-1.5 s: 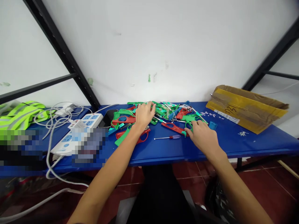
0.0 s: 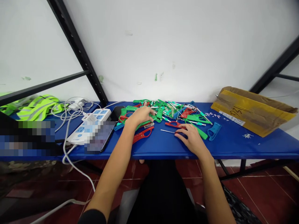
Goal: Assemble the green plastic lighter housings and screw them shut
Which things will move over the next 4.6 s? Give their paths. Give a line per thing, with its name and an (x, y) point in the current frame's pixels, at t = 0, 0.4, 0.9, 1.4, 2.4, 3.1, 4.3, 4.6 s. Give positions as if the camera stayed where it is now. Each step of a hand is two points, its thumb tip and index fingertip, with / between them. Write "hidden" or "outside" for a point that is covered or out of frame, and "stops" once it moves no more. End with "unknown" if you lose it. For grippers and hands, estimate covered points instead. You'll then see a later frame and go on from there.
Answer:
green lighter housing half: (152, 116) (152, 114) (174, 133) (170, 140) (166, 134) stops
metal lighter nozzle tube with teal collar and wires: hidden hidden hidden hidden (153, 108) (139, 75) (150, 83) (148, 82)
left hand: (152, 119)/(154, 116) (153, 109)/(155, 107) (174, 130)/(174, 133) (162, 131)/(166, 132) (154, 108)/(153, 103) (138, 82)/(141, 84) (150, 90)/(147, 92) (148, 89)/(146, 91)
right hand: (176, 134)/(175, 133) (176, 134)/(175, 132) (178, 136)/(178, 122) (174, 140)/(172, 133) (174, 136)/(173, 131) (179, 132)/(177, 128) (150, 108)/(151, 111) (152, 105)/(154, 110)

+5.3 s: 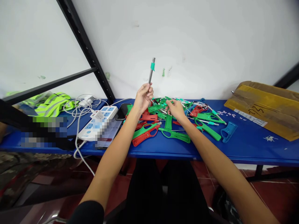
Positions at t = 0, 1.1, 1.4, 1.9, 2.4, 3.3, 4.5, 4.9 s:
metal lighter nozzle tube with teal collar and wires: (151, 72) (152, 88) (155, 91) (153, 93) (164, 122) (165, 137) (157, 134) (158, 138)
left hand: (152, 83)/(151, 85) (161, 87)/(162, 91) (160, 86)/(166, 92) (164, 93)/(172, 93) (159, 149)/(161, 138) (156, 139)/(157, 129) (159, 135)/(161, 133) (162, 139)/(163, 139)
right hand: (165, 98)/(166, 105) (164, 96)/(167, 106) (168, 94)/(167, 101) (168, 97)/(168, 100) (173, 128)/(172, 138) (181, 138)/(178, 137) (173, 141)/(174, 128) (174, 145)/(171, 137)

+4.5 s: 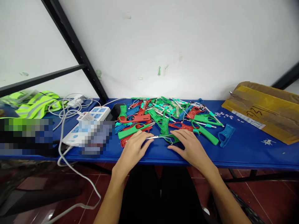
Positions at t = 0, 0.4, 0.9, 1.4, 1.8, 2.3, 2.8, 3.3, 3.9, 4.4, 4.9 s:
green lighter housing half: (172, 139) (170, 144) (168, 143) (167, 141) (167, 138) (168, 136) (166, 137) (168, 135) (168, 136) (170, 138) (168, 138)
left hand: (153, 140)/(156, 137) (156, 144)/(157, 144) (157, 146)/(159, 142) (156, 142)/(160, 138) (154, 142)/(162, 136) (155, 141)/(159, 138) (155, 142)/(159, 138) (155, 142)/(159, 140) (154, 142)/(158, 138) (156, 143)/(159, 142) (156, 143)/(158, 142)
right hand: (169, 145)/(170, 131) (169, 150)/(166, 141) (173, 147)/(172, 148) (175, 144)/(171, 140) (177, 143)/(173, 140) (177, 146)/(173, 143) (177, 142)/(174, 140) (178, 140)/(173, 136) (178, 141)/(172, 139) (177, 142)/(174, 140) (175, 144)/(172, 143)

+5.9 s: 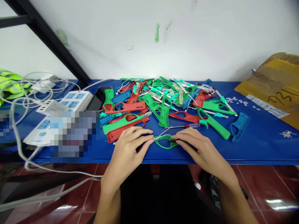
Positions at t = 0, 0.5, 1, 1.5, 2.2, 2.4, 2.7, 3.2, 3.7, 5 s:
metal lighter nozzle tube with teal collar and wires: (146, 140) (146, 140) (147, 141) (145, 140) (147, 142) (143, 142) (141, 141) (140, 141) (139, 142) (137, 143)
left hand: (152, 140)/(155, 140) (151, 141)/(157, 139) (154, 142)/(157, 142) (155, 142)/(156, 143) (156, 143)/(157, 141) (159, 140)/(161, 139) (160, 139)/(164, 139) (161, 142)/(164, 141) (159, 138)/(161, 139) (164, 144)/(162, 144)
right hand: (178, 142)/(171, 140) (177, 143)/(175, 144) (177, 143)/(173, 143) (176, 144)/(173, 145) (176, 143)/(173, 144) (176, 143)/(171, 136) (177, 143)/(166, 137) (176, 145)/(167, 139) (176, 145)/(166, 143) (174, 147)/(169, 145)

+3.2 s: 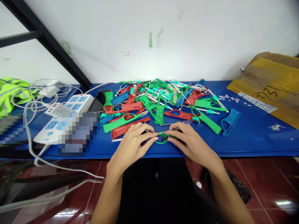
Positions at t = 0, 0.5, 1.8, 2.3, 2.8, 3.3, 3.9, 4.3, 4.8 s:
green lighter housing half: (164, 138) (162, 138) (162, 139) (166, 138) (170, 137) (164, 138) (164, 136) (166, 136) (167, 135)
metal lighter nozzle tube with teal collar and wires: (136, 138) (135, 138) (134, 139) (134, 137) (135, 138) (131, 139) (131, 141) (131, 138) (131, 138)
small teal lighter trigger: (196, 119) (196, 119) (196, 119) (196, 119) (198, 119) (158, 133) (150, 133) (156, 135) (159, 135)
left hand: (156, 138)/(159, 136) (155, 134)/(156, 135) (158, 139)/(157, 140) (156, 136)/(156, 136) (149, 132)/(155, 128) (157, 139)/(160, 128) (152, 135)/(154, 132) (155, 139)/(160, 132) (160, 140)/(163, 134)
right hand: (169, 140)/(162, 135) (170, 140)/(160, 138) (167, 141)/(163, 140) (173, 133)/(168, 129) (200, 120)/(194, 117) (160, 136)/(156, 133) (167, 140)/(166, 136) (170, 137)/(170, 136) (171, 135)/(169, 136)

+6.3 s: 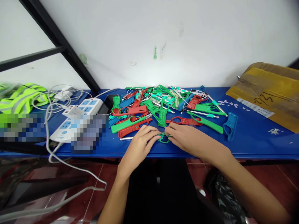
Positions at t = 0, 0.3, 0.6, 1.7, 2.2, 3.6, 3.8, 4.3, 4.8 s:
left hand: (160, 136)/(165, 136) (160, 137)/(165, 137) (161, 137)/(166, 137) (156, 133)/(160, 130) (157, 133)/(159, 133) (159, 136)/(159, 136) stops

